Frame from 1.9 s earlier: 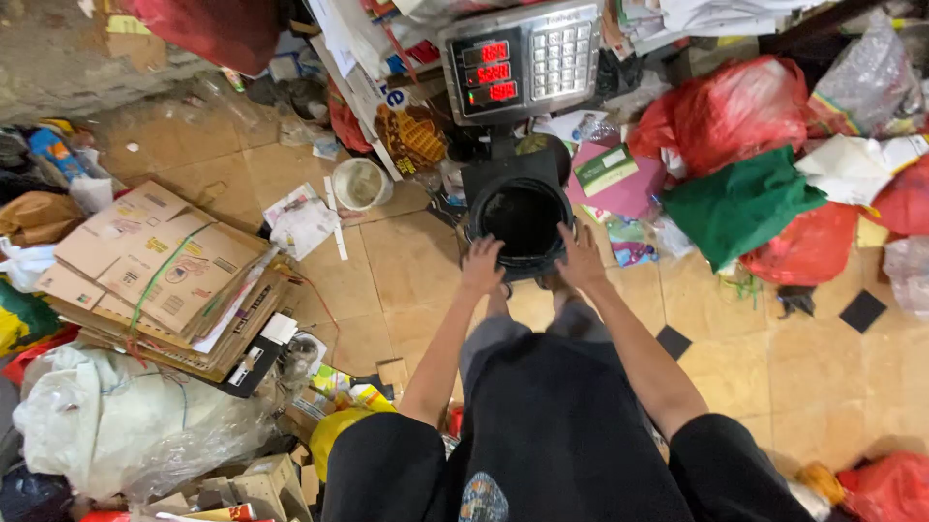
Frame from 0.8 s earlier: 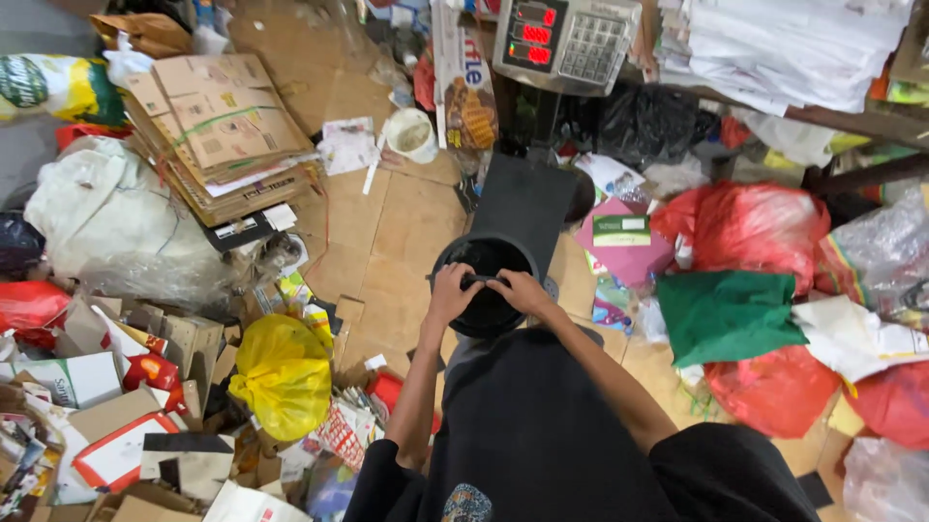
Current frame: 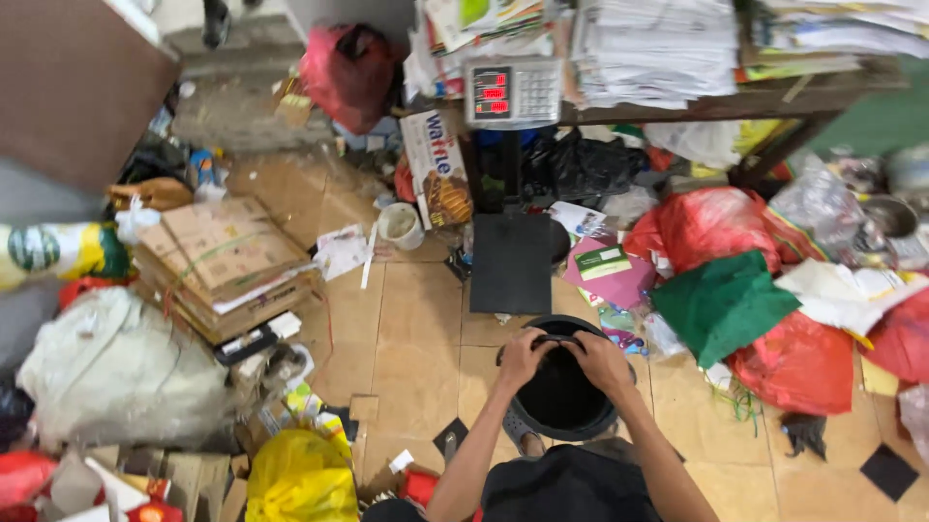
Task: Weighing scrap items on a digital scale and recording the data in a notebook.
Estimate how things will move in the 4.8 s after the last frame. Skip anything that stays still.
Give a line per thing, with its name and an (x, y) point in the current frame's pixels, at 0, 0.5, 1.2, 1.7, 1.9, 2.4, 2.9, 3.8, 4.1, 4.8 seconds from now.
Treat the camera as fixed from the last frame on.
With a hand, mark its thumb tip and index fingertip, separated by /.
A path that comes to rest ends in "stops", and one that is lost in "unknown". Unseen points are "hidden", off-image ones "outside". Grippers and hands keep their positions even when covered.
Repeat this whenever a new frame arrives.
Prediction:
open black plastic bucket: (563, 378) (728, 403) outside outside outside outside outside hidden hidden outside
left hand: (553, 341)/(547, 334) (710, 386)/(698, 376) outside outside outside outside outside outside outside outside
right hand: (564, 341)/(575, 341) (718, 390)/(728, 389) outside outside outside outside outside outside outside outside

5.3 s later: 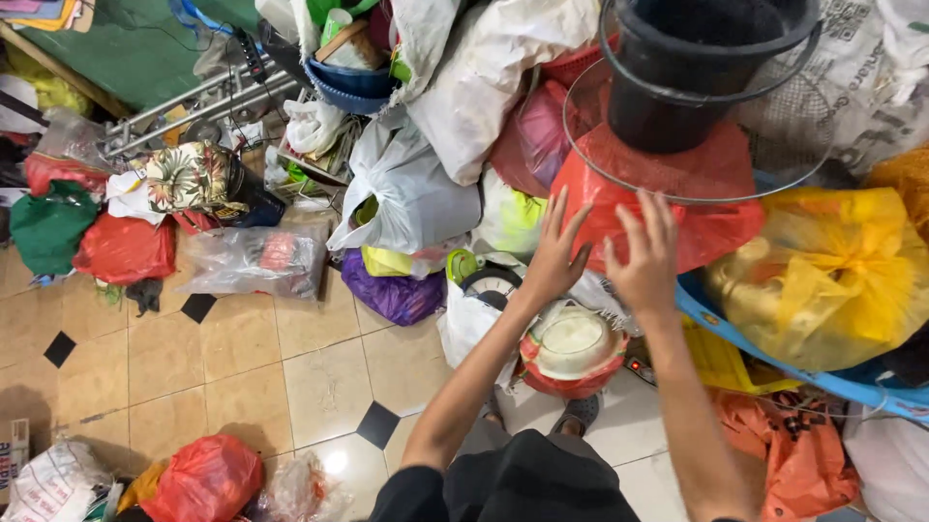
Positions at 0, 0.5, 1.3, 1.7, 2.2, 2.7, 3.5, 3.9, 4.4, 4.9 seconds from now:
left hand: (589, 249)/(589, 205) (544, 275)/(524, 238) (508, 274)/(484, 238) (508, 259)/(482, 226) (487, 270)/(460, 242) (416, 267)/(383, 245) (257, 233)/(228, 206) (205, 188)/(173, 166) (131, 111)/(99, 100) (41, 71)/(14, 56)
right hand: (608, 239)/(620, 208) (564, 260)/(573, 218) (537, 268)/(544, 223) (525, 254)/(525, 208) (493, 254)/(489, 207) (420, 261)/(397, 211) (284, 219)/(266, 164) (203, 161)/(166, 103) (95, 70)/(44, 9) (122, 33)/outside

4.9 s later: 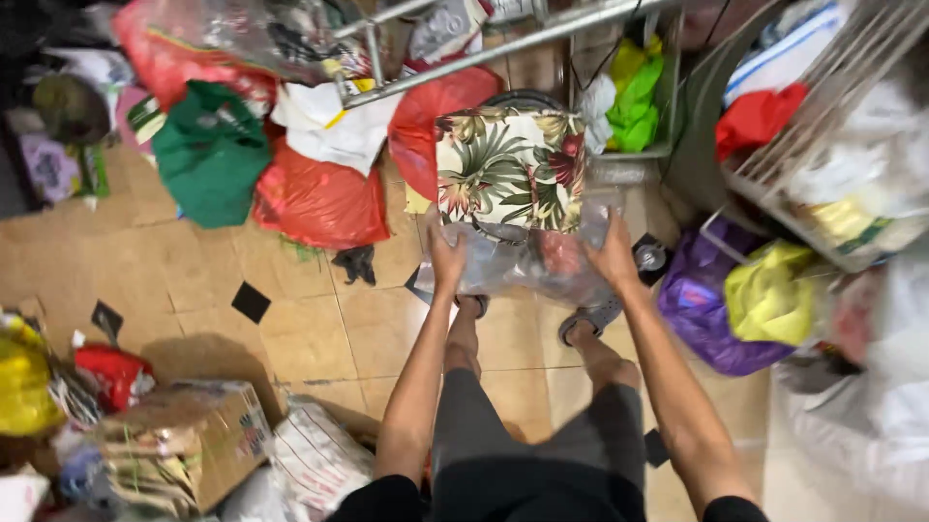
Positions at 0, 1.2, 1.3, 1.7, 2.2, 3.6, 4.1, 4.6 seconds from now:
floral print bag: (509, 168) (669, 231) (673, 236) (660, 231) (660, 231) hidden hidden hidden
paint bucket with black lid: (520, 104) (550, 165) (561, 169) (578, 180) (509, 266) (214, 432) (78, 398) outside
left hand: (461, 232)/(439, 210) (525, 219)/(517, 209) (510, 207)/(486, 198) (531, 220)/(518, 197) (464, 320)/(447, 303) (199, 475)/(197, 469) (81, 428)/(81, 434) outside
right hand: (578, 239)/(612, 203) (628, 257)/(671, 247) (628, 250)/(674, 255) (608, 221)/(628, 209) (571, 309)/(587, 275) (282, 391)/(294, 382) (150, 371)/(166, 360) (61, 338)/(66, 336)

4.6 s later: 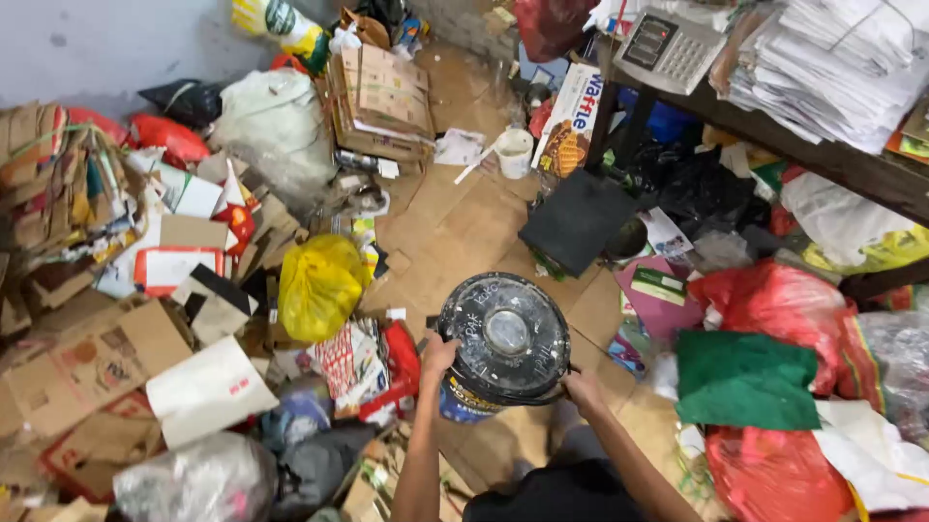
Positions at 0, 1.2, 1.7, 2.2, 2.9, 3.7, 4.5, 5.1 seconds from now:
paint bucket with black lid: (502, 339) (535, 123) (565, 102) (573, 71) (573, 95) (578, 9) stops
left hand: (460, 338)/(438, 330) (498, 153)/(504, 161) (535, 120)/(541, 124) (543, 98)/(543, 99) (537, 126)/(541, 109) outside (578, 27)/(578, 27) outside
right hand: (557, 377)/(555, 376) (573, 148)/(572, 162) (598, 124)/(596, 146) (589, 103)/(592, 115) (568, 150)/(584, 148) outside (582, 23)/(599, 10) (599, 21)/(619, 10)

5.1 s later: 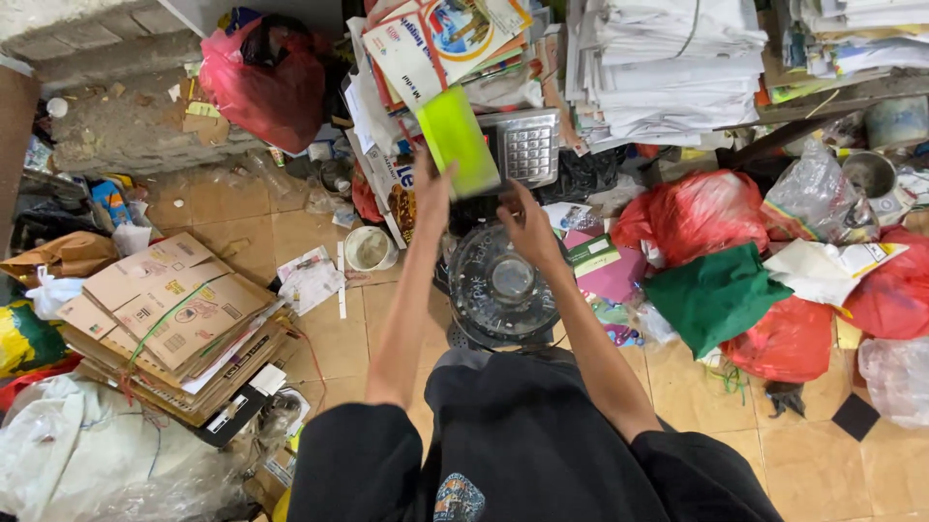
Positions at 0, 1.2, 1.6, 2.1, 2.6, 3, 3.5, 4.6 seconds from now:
green-covered notebook: (457, 142) (431, 43) stops
left hand: (454, 163)/(435, 142) (473, 218)/(457, 173) (469, 208)/(463, 167) (477, 222)/(461, 170) (469, 213)/(463, 166) (472, 218)/(464, 169) (475, 218)/(466, 167) (472, 202)/(468, 177)
right hand: (500, 212)/(511, 180) (522, 180)/(538, 133) (515, 187)/(522, 145) (525, 175)/(541, 136) (527, 186)/(527, 153) (522, 189)/(526, 150) (523, 196)/(528, 160) (492, 210)/(503, 169)

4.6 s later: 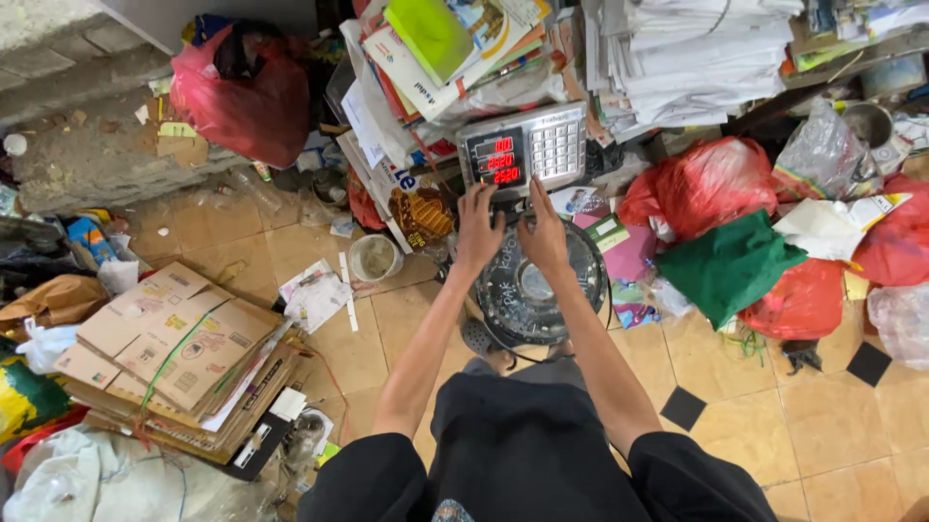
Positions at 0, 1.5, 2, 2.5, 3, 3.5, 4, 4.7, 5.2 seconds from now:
green-covered notebook: (428, 35) (550, 183) (511, 226) (535, 233) (578, 233) (597, 284) (570, 295) (545, 271) (526, 266)
blue pen: hidden hidden hidden (527, 228) (569, 220) (581, 266) (572, 242) (605, 269) (581, 276)
left hand: (501, 212)/(494, 186) (529, 238)/(538, 214) (545, 240)/(523, 222) (515, 239)/(516, 221) (549, 261)/(563, 244) (578, 304)/(581, 284) (551, 308)/(556, 293) (509, 288)/(524, 266) (503, 297)/(519, 261)
right hand: (524, 220)/(535, 176) (555, 202)/(532, 205) (528, 279)/(523, 262) (575, 261)/(588, 220) (598, 268)/(598, 245) (619, 286)/(610, 285) (602, 254)/(584, 237) (587, 278)/(608, 272) (564, 283)/(581, 272)

